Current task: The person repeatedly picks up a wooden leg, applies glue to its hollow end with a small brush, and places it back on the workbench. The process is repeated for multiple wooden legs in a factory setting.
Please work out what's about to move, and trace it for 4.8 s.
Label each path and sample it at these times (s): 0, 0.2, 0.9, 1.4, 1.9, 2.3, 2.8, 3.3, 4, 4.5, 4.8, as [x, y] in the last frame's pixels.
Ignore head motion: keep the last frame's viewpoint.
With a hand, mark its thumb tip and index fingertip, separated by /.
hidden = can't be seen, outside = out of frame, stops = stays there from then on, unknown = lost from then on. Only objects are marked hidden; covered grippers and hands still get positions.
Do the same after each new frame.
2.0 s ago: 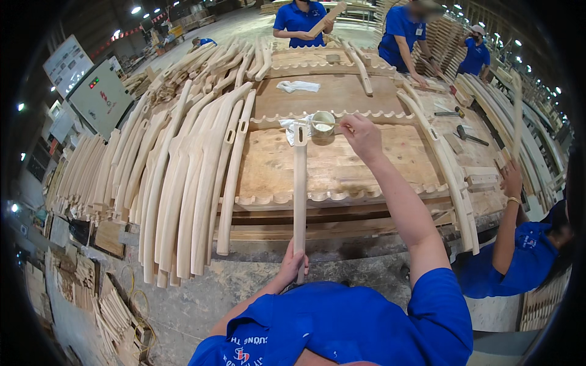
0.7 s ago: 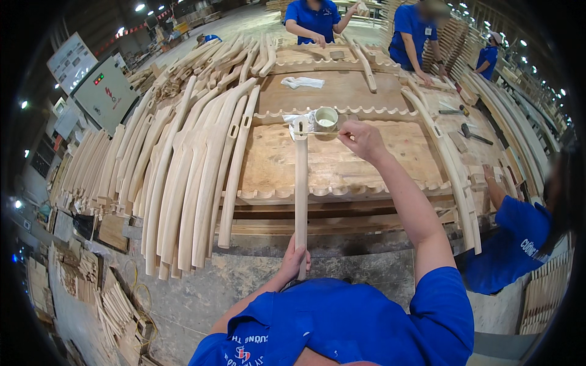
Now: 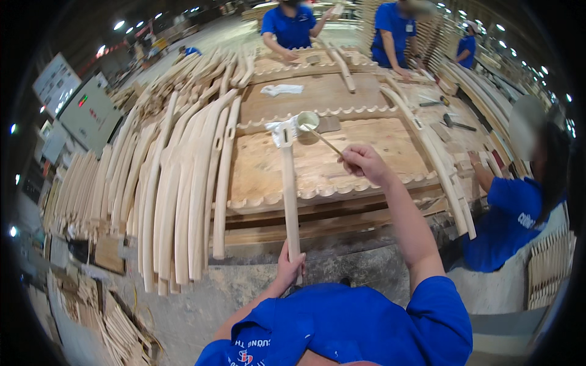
slotted wooden leg: [290, 197] [314, 178] [412, 140] stops
slotted wooden leg: hidden hidden hidden hidden hidden hidden [115, 150] [117, 148] [145, 144] [261, 173] [268, 178]
thin wooden glue brush: [328, 144] [380, 166] [487, 257] [467, 213] [358, 165] [323, 131] [317, 119] [316, 115] [320, 121] [321, 124] [322, 127]
left hand: [304, 255]/[294, 236] [325, 249]/[317, 230] [424, 157]/[420, 167] [404, 171]/[398, 159] [164, 192]/[159, 186] [119, 198]/[109, 193] [115, 165]/[106, 159] [120, 160]/[113, 167] [157, 194]/[161, 191] [275, 241]/[269, 236] [275, 237]/[270, 233]
right hand: [346, 154]/[342, 162] [388, 179]/[382, 186] [481, 265]/[475, 266] [463, 229]/[459, 228] [377, 175]/[373, 177] [348, 136]/[353, 137] [332, 115]/[333, 116] [331, 111]/[331, 112] [333, 116]/[332, 115] [337, 127]/[335, 125] [336, 133]/[334, 133]

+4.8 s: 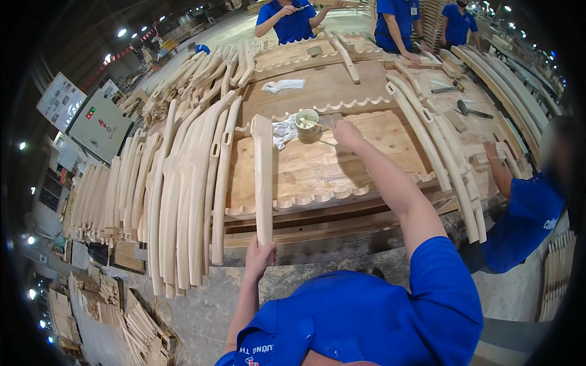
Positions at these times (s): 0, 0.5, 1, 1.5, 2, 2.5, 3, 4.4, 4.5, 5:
slotted wooden leg: [264, 185] [264, 185] [285, 197] [288, 202] stops
thin wooden glue brush: [320, 125] [318, 127] [319, 120] [326, 119] [317, 120] [297, 127] [296, 129] [298, 136] [297, 142] [300, 146]
left hand: [273, 244]/[270, 239] [275, 243]/[274, 240] [295, 260]/[293, 257] [305, 259]/[299, 251] [306, 265]/[303, 262] stops
right hand: [336, 130]/[335, 130] [331, 131]/[334, 131] [334, 127]/[335, 126] [342, 124]/[343, 123] [331, 125]/[332, 127] [312, 124]/[319, 124] [315, 128]/[321, 127] [310, 135]/[316, 134] [314, 138]/[320, 136] [318, 143]/[326, 143]

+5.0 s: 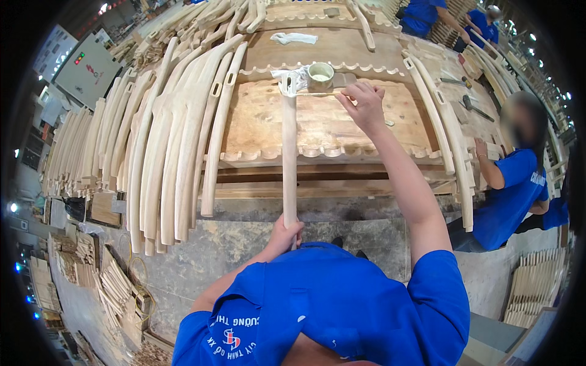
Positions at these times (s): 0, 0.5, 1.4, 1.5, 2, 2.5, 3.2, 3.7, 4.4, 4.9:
thin wooden glue brush: [319, 94] [321, 77] [330, 77] [322, 77] [316, 78] [316, 84] [316, 78] [313, 95] [287, 81] [291, 83]
right hand: [339, 95]/[346, 97] [335, 81]/[341, 82] [338, 82]/[344, 82] [338, 81]/[342, 81] [334, 81]/[340, 81] [333, 88]/[338, 88] [333, 82]/[339, 84] [334, 96]/[341, 97] [296, 71]/[297, 70] [302, 69]/[306, 70]

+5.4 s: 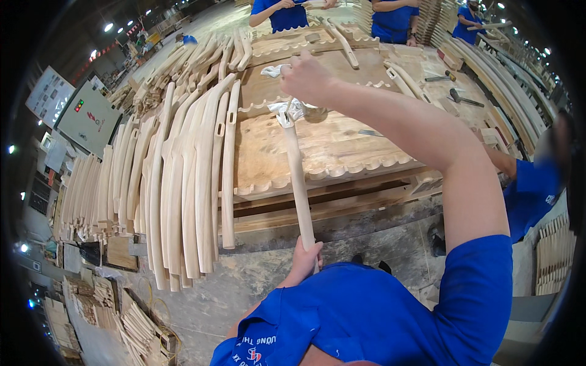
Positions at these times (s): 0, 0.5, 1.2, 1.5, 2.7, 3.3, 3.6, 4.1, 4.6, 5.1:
slotted wooden leg: [299, 186] [295, 182] [295, 180] [296, 182] [299, 182] [301, 180] [303, 180] [340, 144] [402, 108] [393, 109]
thin wooden glue brush: [288, 104] [319, 105] [320, 105] [307, 111] [318, 121] [323, 106] [329, 101] [438, 153] [502, 203] [479, 195]
left hand: [321, 244]/[314, 241] [319, 245]/[313, 241] [317, 246]/[312, 242] [318, 246]/[313, 241] [316, 247]/[312, 242] [317, 246]/[313, 240] [317, 247]/[312, 239] [353, 212]/[345, 201] [412, 129]/[399, 128] [405, 140]/[394, 145]
right hand: [296, 85]/[297, 84] [329, 105]/[337, 106] [327, 106]/[335, 105] [324, 112]/[332, 111] [333, 126]/[341, 132] [341, 111]/[349, 114] [340, 108]/[347, 107] [423, 150]/[420, 152] [495, 221]/[492, 224] [481, 200]/[481, 201]

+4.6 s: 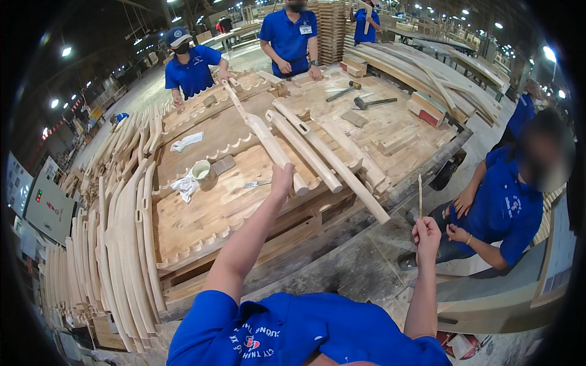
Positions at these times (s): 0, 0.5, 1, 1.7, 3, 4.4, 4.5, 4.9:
slotted wooden leg: hidden hidden [83, 272] [92, 253] [121, 266] [216, 234] stops
thin wooden glue brush: [420, 197] [389, 201] [321, 174] [233, 188] [186, 129] [202, 174] stops
brown sanding pad: [223, 165] [223, 165] [223, 165] [223, 165] [223, 165] [223, 165] [223, 165] [201, 160]
left hand: [293, 165]/[284, 168] [286, 180]/[281, 187] [129, 235]/[127, 231] [100, 270]/[92, 268] [158, 300]/[157, 300] [195, 197]/[191, 189] [189, 167]/[183, 160] [205, 150]/[196, 140]
right hand: [418, 219]/[416, 224] [393, 205]/[393, 205] [335, 195]/[330, 197] [246, 196]/[252, 195] [194, 143]/[194, 136] [211, 164]/[213, 166] stops

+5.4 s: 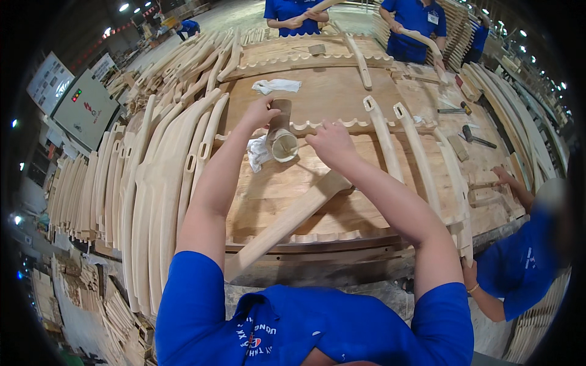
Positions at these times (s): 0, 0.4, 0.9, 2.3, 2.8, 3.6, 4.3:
slotted wooden leg: [288, 222] [288, 222] [288, 222] [284, 237] [283, 247] [265, 240] [265, 241]
thin wooden glue brush: [299, 146] [308, 152] [306, 147] [303, 131] [316, 133] [296, 145] [299, 148]
brown sanding pad: [280, 113] [278, 115] [269, 118] hidden hidden hidden hidden
left hand: [279, 112]/[274, 103] [279, 110]/[275, 102] [271, 112]/[266, 105] [258, 298]/[247, 272] [275, 316]/[268, 298] [276, 308]/[277, 291] [279, 300]/[280, 299]
right hand: [316, 142]/[316, 142] [327, 152]/[326, 152] [326, 156]/[328, 159] [321, 140]/[323, 140] [327, 136]/[328, 135] [315, 146]/[315, 144] [314, 156]/[315, 156]

